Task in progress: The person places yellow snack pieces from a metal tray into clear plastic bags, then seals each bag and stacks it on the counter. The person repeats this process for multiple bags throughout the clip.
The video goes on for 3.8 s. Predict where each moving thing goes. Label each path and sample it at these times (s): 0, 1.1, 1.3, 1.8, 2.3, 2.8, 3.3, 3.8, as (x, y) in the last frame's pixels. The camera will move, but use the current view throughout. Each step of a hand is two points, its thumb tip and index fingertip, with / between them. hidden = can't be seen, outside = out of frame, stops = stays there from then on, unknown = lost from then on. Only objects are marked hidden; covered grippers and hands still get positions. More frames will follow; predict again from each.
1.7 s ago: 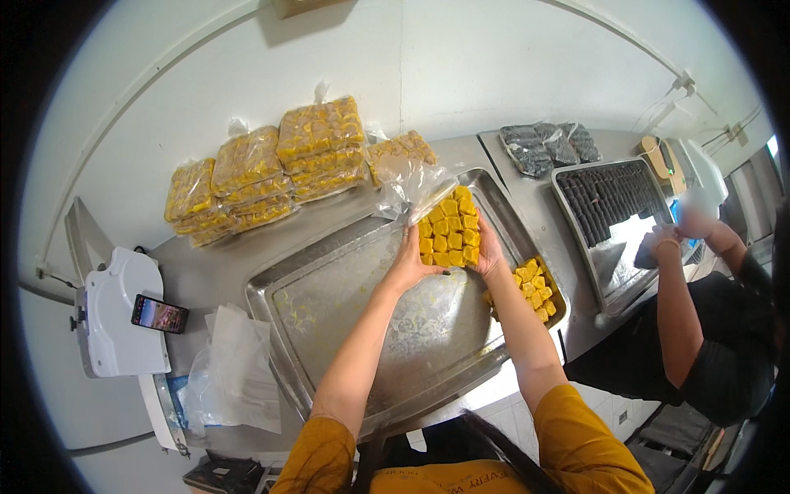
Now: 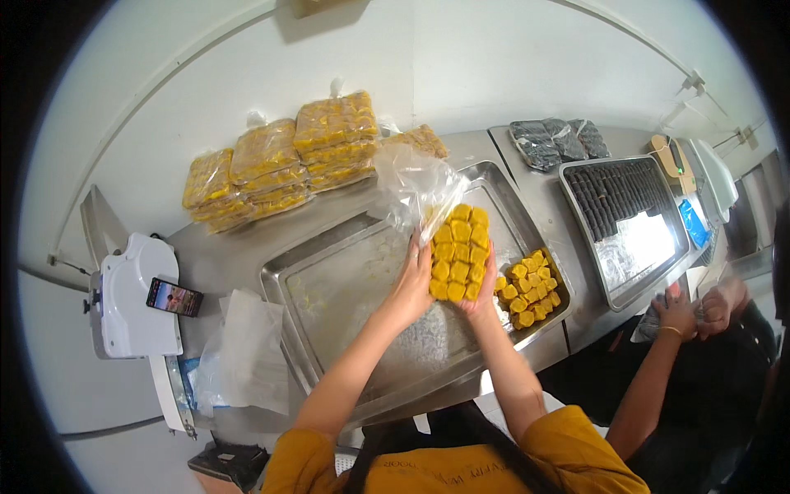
block of yellow snack pieces: (458, 253) (423, 308) (407, 328) (402, 316) (405, 320) (414, 318) (410, 306) (366, 320)
clear plastic bag: (417, 189) (346, 265) (329, 271) (344, 305) (357, 311) (372, 311) (367, 301) (327, 313)
left hand: (439, 287)/(426, 230) (324, 291)/(317, 266) (331, 311)/(331, 283) (349, 359)/(353, 341) (364, 373)/(362, 362) (373, 372)/(376, 366) (386, 349)/(376, 332) (382, 293)/(374, 291)
right hand: (489, 237)/(454, 225) (462, 293)/(414, 275) (447, 306)/(399, 293) (438, 298)/(401, 287) (445, 306)/(411, 293) (453, 306)/(420, 292) (450, 300)/(419, 284) (416, 307)/(379, 300)

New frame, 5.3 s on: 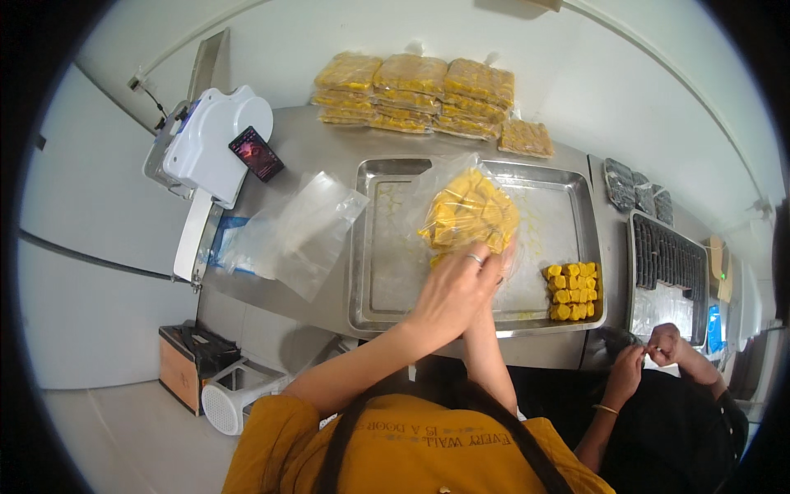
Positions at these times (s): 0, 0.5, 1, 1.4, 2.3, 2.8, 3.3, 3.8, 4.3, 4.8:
block of yellow snack pieces: (472, 222) (474, 236) (488, 230) (491, 230) (482, 224) (481, 230) (477, 237) (477, 239) (467, 226) (464, 223)
clear plastic bag: (463, 206) (472, 208) (488, 210) (493, 213) (482, 221) (482, 229) (478, 239) (478, 239) (472, 227) (469, 228)
left hand: (487, 276)/(492, 256) (446, 241)/(456, 233) (457, 247)/(463, 243) (456, 260)/(470, 238) (470, 294)/(478, 284) (481, 315)/(486, 306) (440, 248)/(430, 241) (437, 252)/(427, 240) (466, 309)/(456, 288) (458, 314)/(468, 307)
right hand: (513, 239)/(487, 215) (513, 237)/(488, 214) (528, 238)/(504, 213) (531, 238)/(509, 214) (524, 235)/(499, 205) (525, 236)/(497, 210) (524, 243)/(492, 215) (526, 246)/(494, 218) (516, 236)/(488, 206) (510, 232)/(479, 203)

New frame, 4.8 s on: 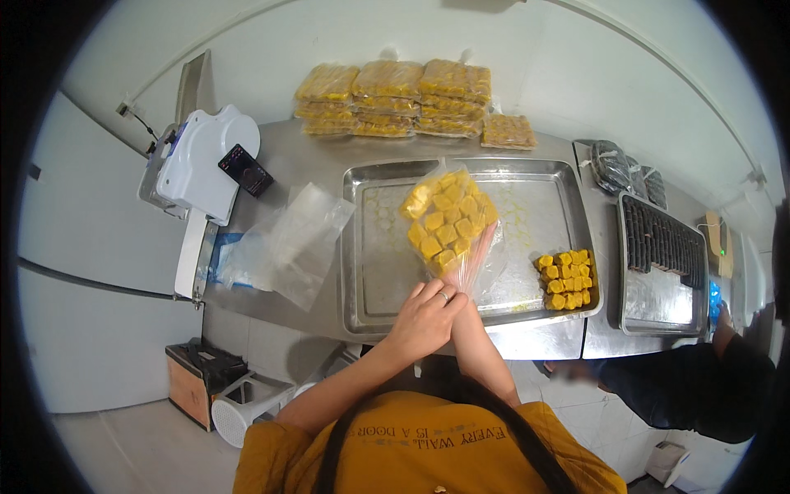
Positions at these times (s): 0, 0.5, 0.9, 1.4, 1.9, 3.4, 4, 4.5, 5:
block of yellow snack pieces: (449, 221) (418, 217) (420, 227) (434, 231) (461, 229) (382, 225) (298, 214) (300, 207) (295, 218)
clear plastic bag: (453, 226) (422, 226) (422, 235) (429, 237) (451, 237) (383, 231) (310, 218) (312, 214) (310, 223)
left hand: (449, 311)/(458, 304) (375, 248)/(363, 230) (384, 237)/(375, 211) (392, 236)/(386, 209) (398, 225)/(392, 209) (400, 308)/(399, 301) (328, 263)/(263, 230) (318, 268)/(275, 238) (299, 224)/(280, 209)
right hand: (496, 226)/(463, 201) (420, 242)/(447, 197) (469, 221)/(429, 200) (477, 233)/(438, 210) (501, 235)/(465, 201) (431, 216)/(397, 198) (346, 194)/(312, 185) (351, 194)/(319, 185) (309, 203)/(297, 201)

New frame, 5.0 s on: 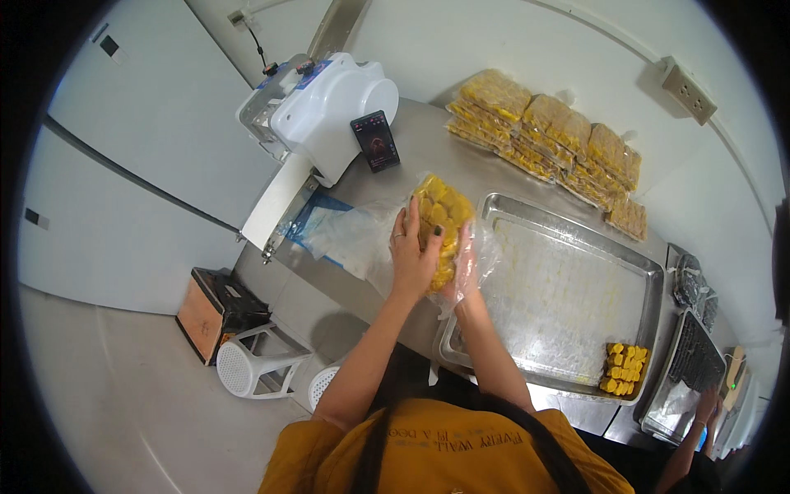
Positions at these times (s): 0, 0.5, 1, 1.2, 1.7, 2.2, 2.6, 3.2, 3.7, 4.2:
block of yellow snack pieces: (442, 228) (397, 258) (398, 262) (398, 262) (400, 250) (403, 240) (403, 241) (401, 238) (403, 242) (397, 235)
clear plastic bag: (449, 237) (399, 265) (397, 272) (399, 269) (401, 260) (403, 251) stops
left hand: (438, 234)/(416, 205) (372, 275)/(387, 260) (388, 323)/(385, 309) (408, 308)/(406, 294) (417, 277)/(405, 272) (423, 272)/(410, 268) (402, 273)/(394, 251) (421, 277)/(419, 274) (406, 206)/(405, 203) (422, 199)/(423, 197)
right hand: (462, 220)/(440, 206) (376, 280)/(380, 246) (407, 323)/(411, 298) (425, 307)/(435, 297) (424, 310)/(427, 309) (428, 307)/(433, 303) (429, 276)/(442, 240) (439, 265)/(441, 251) (443, 265)/(442, 249) (430, 268)/(435, 247)

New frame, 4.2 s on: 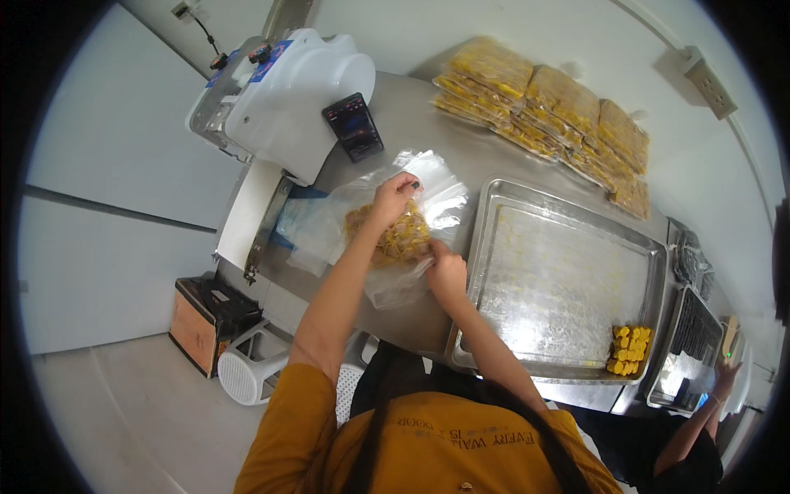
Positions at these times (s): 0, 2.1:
left hand: (413, 187)/(413, 185) (371, 293)/(361, 273)
right hand: (429, 264)/(433, 240) (412, 266)/(415, 223)

